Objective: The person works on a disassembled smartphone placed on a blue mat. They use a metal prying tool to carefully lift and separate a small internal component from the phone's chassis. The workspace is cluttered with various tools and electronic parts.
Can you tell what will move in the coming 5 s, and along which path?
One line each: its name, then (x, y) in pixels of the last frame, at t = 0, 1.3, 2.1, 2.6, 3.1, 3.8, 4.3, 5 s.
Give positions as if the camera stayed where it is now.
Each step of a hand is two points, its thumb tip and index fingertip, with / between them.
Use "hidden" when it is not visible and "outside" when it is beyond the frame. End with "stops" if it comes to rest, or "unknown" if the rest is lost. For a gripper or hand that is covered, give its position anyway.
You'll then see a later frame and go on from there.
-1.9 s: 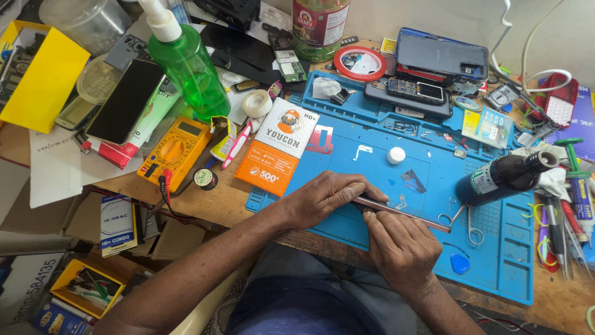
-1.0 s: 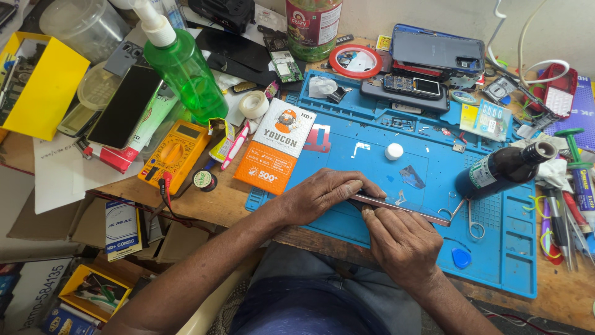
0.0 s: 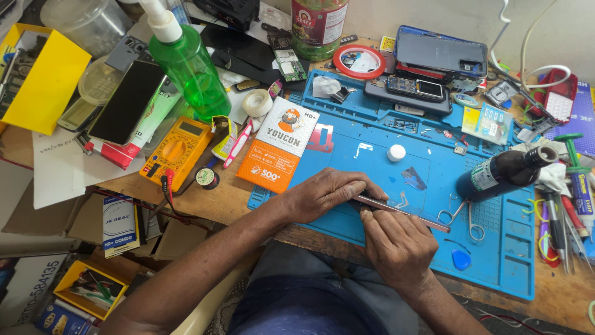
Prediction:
opened smartphone chassis: (400, 212) (403, 207) (388, 181) (384, 174) (381, 184) (373, 202) (360, 205) (363, 203)
gray phone back cover: hidden hidden (382, 217) (407, 87) (405, 111) (418, 118) (418, 114) (395, 143)
left hand: (364, 186)/(383, 195) (366, 189)/(386, 194) (354, 135)/(375, 152) (345, 156)/(368, 146) (352, 154)/(367, 152) (367, 109)/(353, 100) (376, 107)/(369, 93) (364, 108)/(365, 106)
right hand: (367, 213)/(366, 213) (372, 210)/(366, 204) (404, 241)/(396, 226) (424, 106)/(423, 103) (403, 128)/(392, 119) (388, 240)/(408, 179) (376, 247)/(392, 186) (428, 146)/(428, 134)

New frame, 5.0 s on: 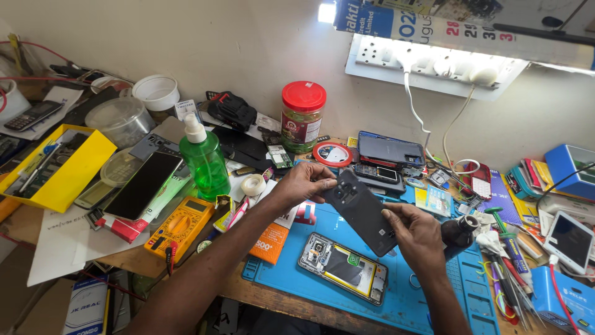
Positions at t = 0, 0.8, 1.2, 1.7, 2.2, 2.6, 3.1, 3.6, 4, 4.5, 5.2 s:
opened smartphone chassis: (343, 269) (343, 269) (338, 263) (345, 276) (360, 279) (346, 259) (318, 254) (317, 259) (340, 263) (358, 254) (358, 254)
gray phone back cover: (362, 212) (363, 189) (363, 189) (363, 189) (361, 189) (368, 179) (390, 189) stops
white bottle cap: (364, 220) (364, 220) (364, 220) (364, 220) (364, 220) (364, 220) (364, 220) (364, 220) (406, 221) (473, 223) (476, 227)
small steel scissors: (424, 275) (424, 275) (424, 275) hidden hidden hidden (438, 267) (444, 275) (448, 282) stops
left hand: (335, 184)/(335, 183) (314, 222)/(317, 205) (312, 277)/(320, 223) (314, 291)/(320, 237) (330, 296)/(331, 241) (322, 275)/(318, 229) (296, 274)/(290, 226) (295, 281)/(285, 234) (314, 278)/(309, 231) (412, 269)/(414, 211) (452, 258)/(445, 235)
right hand: (385, 213)/(385, 205) (379, 217)/(392, 190) (367, 289)/(369, 248) (402, 247)/(395, 236) (356, 212)/(381, 175) (390, 212)/(395, 185) (433, 291)/(431, 277) (397, 275)/(386, 261) (373, 235)/(363, 221) (478, 237)/(467, 213) (452, 219)/(474, 217)

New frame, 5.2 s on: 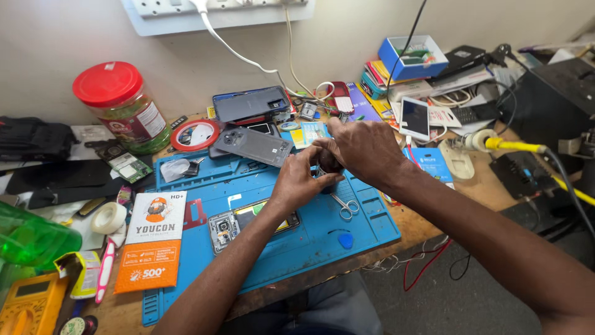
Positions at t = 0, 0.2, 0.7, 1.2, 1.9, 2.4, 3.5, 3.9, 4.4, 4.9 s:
opened smartphone chassis: (252, 224) (252, 224) (252, 224) (252, 224) (252, 224) (252, 224) (252, 203) (138, 177) (194, 200) (236, 218)
dark brown bottle: (328, 164) (335, 162) (335, 157) (172, 109) (196, 115) (200, 99) stops
white bottle cap: (339, 146) (339, 147) (341, 138) (171, 97) (190, 105) (188, 79) (201, 73) stops
orange and white Youcon box: (152, 241) (152, 241) (152, 241) (152, 241) (152, 241) (152, 241) (152, 241) (171, 230) (184, 201) (286, 230)
red tape roll: (195, 135) (195, 135) (195, 135) (195, 135) (195, 135) (209, 146) (211, 141) stops
left hand: (339, 181)/(328, 162) (346, 181)/(334, 155) (345, 173)/(328, 146) (184, 118)/(161, 88) (205, 128)/(189, 105) (208, 102)/(178, 84) (216, 227)/(215, 208) (94, 253)/(102, 212) unknown
right hand: (323, 147)/(340, 136) (332, 157)/(326, 133) (339, 143)/(337, 127) (357, 209)/(359, 187) (350, 212)/(351, 196) (347, 211)/(349, 194) (319, 226)/(317, 220) (237, 223)/(201, 219) (200, 230)/(183, 217) (314, 260)/(307, 242)

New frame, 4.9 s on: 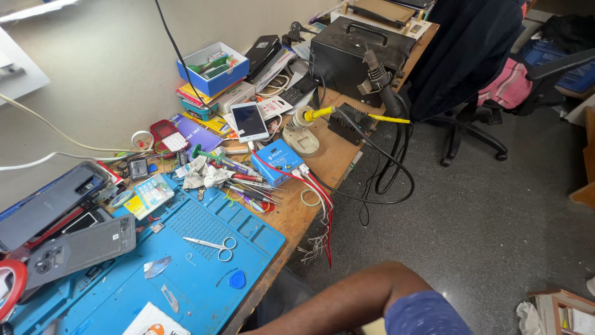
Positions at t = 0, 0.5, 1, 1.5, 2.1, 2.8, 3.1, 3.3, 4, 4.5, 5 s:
orange and white Youcon box: (153, 324) outside stops
left hand: (142, 319)/(108, 292) outside outside outside outside outside outside outside outside outside outside
right hand: (197, 333)/(179, 321) (245, 256)/(232, 249) (168, 304)/(152, 302) (161, 305)/(143, 293) outside/(129, 322) outside outside outside outside outside outside

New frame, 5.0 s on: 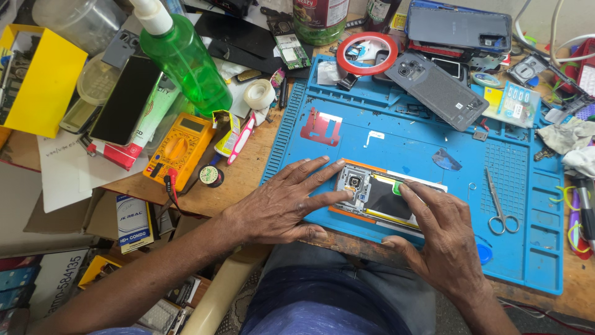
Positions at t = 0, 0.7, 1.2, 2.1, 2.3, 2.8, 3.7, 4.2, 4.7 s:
opened smartphone chassis: (387, 199) (380, 193) (386, 189) (389, 194) (395, 204) (395, 204) (439, 215) (419, 209) (401, 204)
left hand: (328, 238)/(346, 192) (330, 221)/(331, 140) (337, 213)/(338, 136) (336, 212)/(340, 141) (327, 194)/(323, 130) (333, 220)/(350, 133) (429, 256)/(431, 143) (390, 230)/(410, 141) (373, 235)/(397, 170)
right hand: (384, 243)/(404, 191) (451, 234)/(471, 210) (493, 239)/(501, 227) (513, 202)/(520, 180) (487, 228)/(500, 209) (472, 236)/(492, 217) (466, 235)/(492, 213) (468, 234)/(493, 211) (477, 233)/(509, 208)

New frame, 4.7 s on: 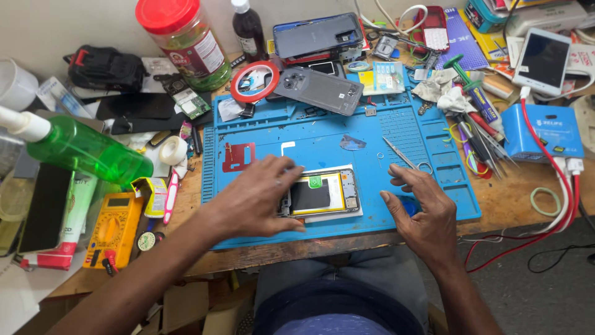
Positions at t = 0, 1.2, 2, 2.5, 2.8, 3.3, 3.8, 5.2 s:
opened smartphone chassis: (318, 194) (304, 203) (291, 205) (289, 206) (290, 203) (294, 207) (299, 196) (287, 199)
black and silver screwdriver: (481, 147) (481, 147) (481, 147) (481, 147) (481, 147) (481, 147) (460, 143) (365, 195)
left hand: (300, 231)/(300, 167) (298, 232)/(303, 178) (266, 233)/(247, 187) (259, 223)/(237, 183) (258, 221)/(238, 181) (271, 234)/(256, 182) (273, 231)/(255, 171) (257, 245)/(241, 204)
right hand: (382, 193)/(393, 164) (384, 200)/(395, 171) (362, 119)/(365, 113) (276, 112)/(278, 111) (281, 109)/(271, 105) (485, 138)/(483, 129) (462, 153)/(470, 145) (350, 206)/(403, 171)

